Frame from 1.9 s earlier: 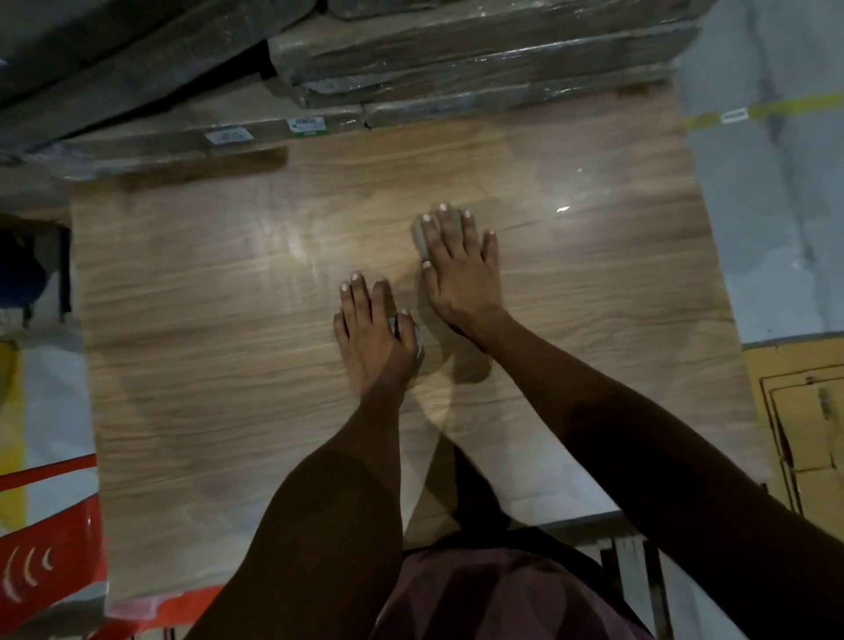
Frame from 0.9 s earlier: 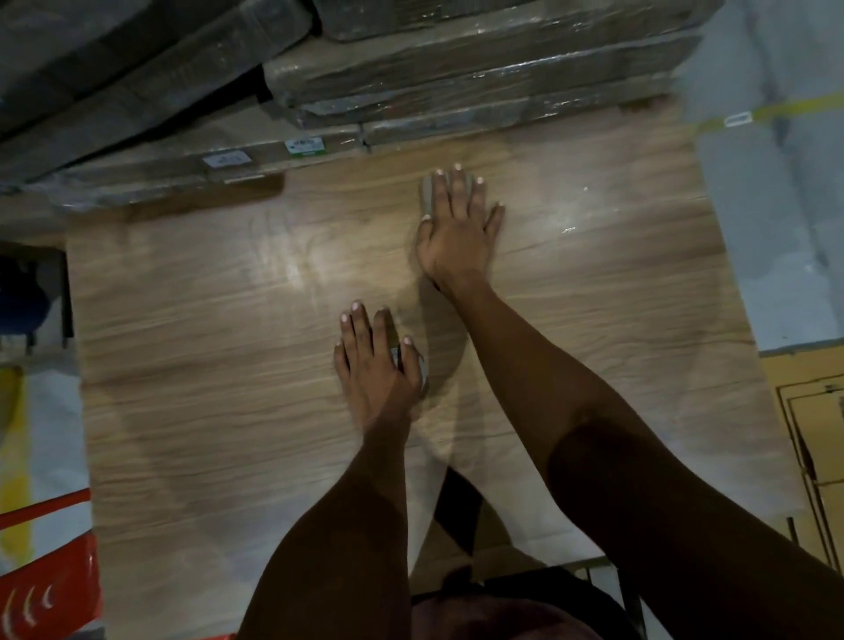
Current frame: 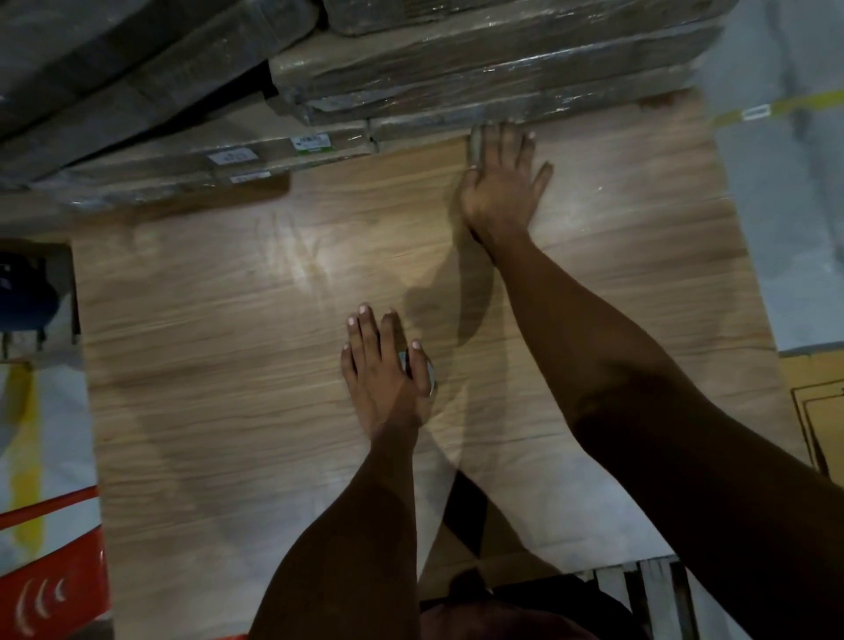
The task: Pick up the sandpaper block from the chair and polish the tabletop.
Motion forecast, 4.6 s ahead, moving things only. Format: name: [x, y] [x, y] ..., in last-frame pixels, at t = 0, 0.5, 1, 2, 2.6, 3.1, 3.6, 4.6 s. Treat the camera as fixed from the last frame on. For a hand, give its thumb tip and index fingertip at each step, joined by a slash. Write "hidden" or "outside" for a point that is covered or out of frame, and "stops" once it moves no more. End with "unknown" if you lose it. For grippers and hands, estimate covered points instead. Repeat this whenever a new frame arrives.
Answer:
grey sandpaper block: [497, 148] [472, 168] [492, 201] [525, 270] [556, 281] [573, 327] [595, 370] [597, 469]
left hand: [410, 343]/[383, 312] [410, 344]/[384, 313] [412, 344]/[386, 312] [411, 345]/[386, 313] [410, 344]/[385, 314] [410, 347]/[385, 315] [411, 346]/[386, 317] [418, 398]/[389, 354]
right hand: [474, 172]/[494, 127] [454, 196]/[466, 149] [482, 230]/[484, 184] [513, 296]/[526, 249] [540, 308]/[556, 261] [549, 347]/[577, 305] [567, 388]/[597, 348] [565, 480]/[599, 443]

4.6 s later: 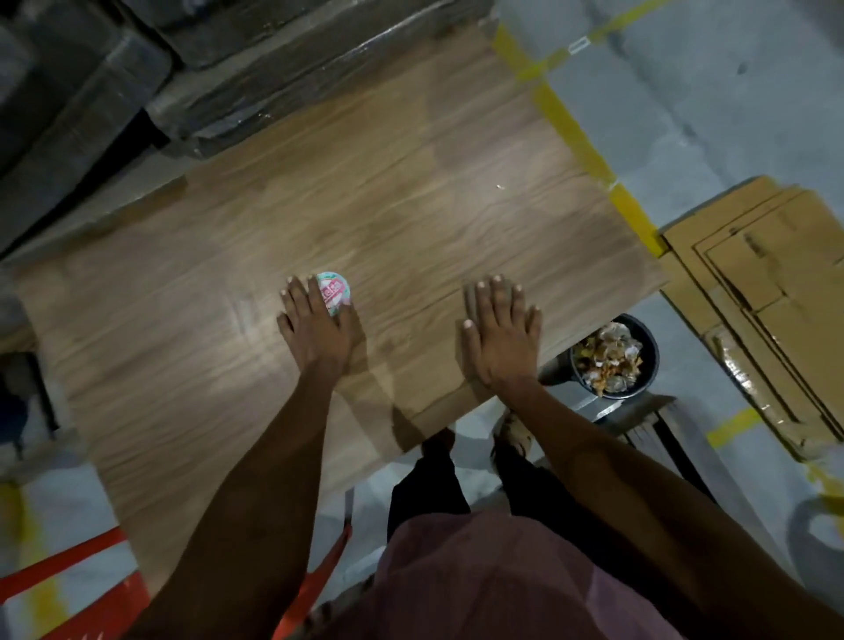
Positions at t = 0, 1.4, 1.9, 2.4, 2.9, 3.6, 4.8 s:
grey sandpaper block: [491, 302] [553, 334] [537, 315] [527, 279] [498, 250] [483, 201] [411, 144]
left hand: [342, 306]/[310, 284] [441, 395]/[398, 375] [446, 364]/[417, 338] [440, 333]/[406, 293] [419, 291]/[388, 251] [396, 211]/[367, 197] [388, 215]/[359, 200]
right hand: [471, 319]/[486, 283] [549, 355]/[544, 315] [524, 337]/[532, 298] [516, 300]/[519, 263] [503, 268]/[490, 239] [477, 223]/[472, 187] [410, 170]/[401, 133]

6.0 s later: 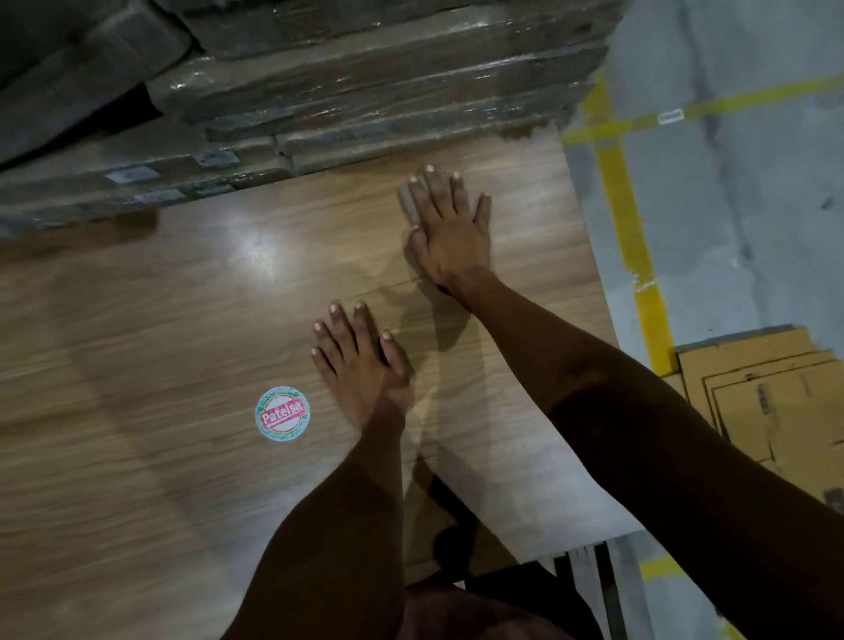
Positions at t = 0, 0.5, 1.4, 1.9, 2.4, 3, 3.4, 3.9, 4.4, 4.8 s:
grey sandpaper block: [427, 199] [450, 170] [482, 191] [493, 241] [510, 271] [543, 307] [555, 341] [569, 369] [585, 432] [575, 470]
left hand: [381, 339]/[352, 308] [381, 339]/[353, 308] [381, 340]/[353, 309] [382, 340]/[355, 310] [383, 340]/[355, 310] [384, 339]/[355, 309] [383, 339]/[356, 310] [384, 340]/[358, 310] [393, 344]/[359, 313] [389, 446]/[370, 399]
right hand: [419, 230]/[419, 182] [440, 199]/[448, 152] [478, 220]/[481, 174] [488, 271]/[495, 227] [500, 299]/[513, 256] [524, 331]/[548, 293] [536, 366]/[561, 329] [546, 393]/[573, 355] [561, 450]/[588, 412] [551, 490]/[580, 451]

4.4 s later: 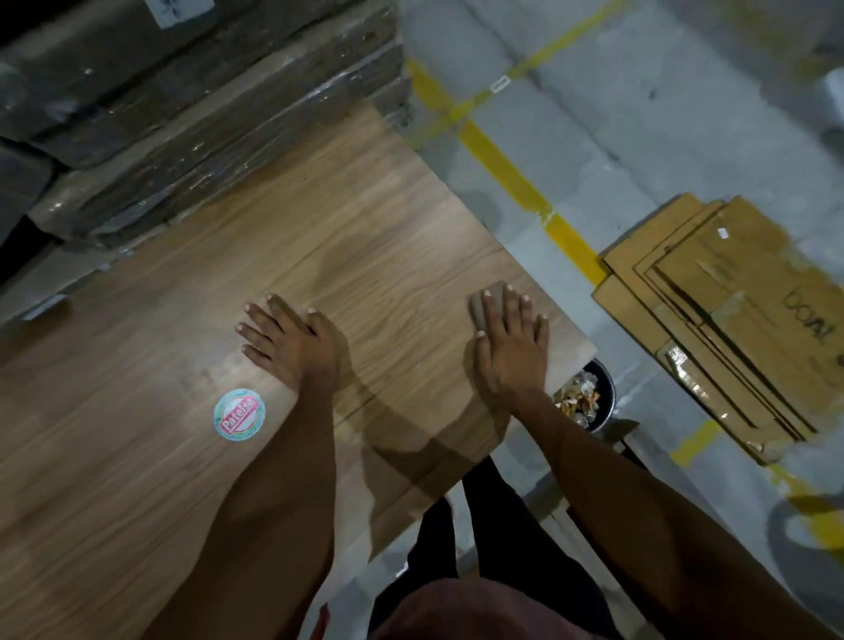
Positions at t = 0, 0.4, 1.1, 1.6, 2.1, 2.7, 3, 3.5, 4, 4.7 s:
grey sandpaper block: [496, 309] [503, 343] [527, 383] [558, 351] [547, 339] [492, 330] [499, 282] [469, 238] [413, 221] [375, 153]
left hand: [312, 316]/[274, 306] [343, 397]/[313, 370] [352, 459]/[325, 425] [420, 462]/[371, 442] [446, 443]/[404, 426] [423, 390]/[396, 360] [421, 351]/[394, 325] [402, 292]/[356, 272] [392, 258]/[342, 253] [406, 264]/[342, 244]
right hand: [484, 332]/[491, 294] [492, 368]/[502, 327] [516, 411]/[523, 365] [553, 382]/[550, 338] [539, 368]/[536, 325] [498, 359]/[481, 316] [498, 313]/[493, 269] [466, 266]/[456, 226] [414, 246]/[402, 208] [377, 177]/[365, 143]

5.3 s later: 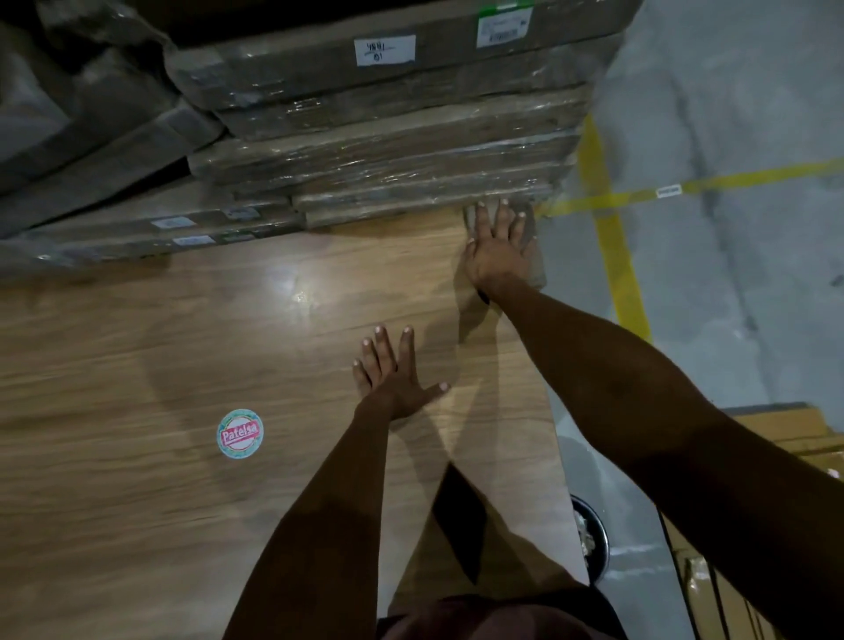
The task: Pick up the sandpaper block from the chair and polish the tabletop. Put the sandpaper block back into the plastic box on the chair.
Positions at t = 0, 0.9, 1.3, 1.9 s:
grey sandpaper block: [485, 220] [474, 407] [406, 487] outside
left hand: [450, 385]/[406, 330] [422, 399]/[401, 346] [375, 472]/[383, 451] outside
right hand: [472, 242]/[483, 207] [473, 441]/[477, 392] [407, 479]/[408, 483] outside

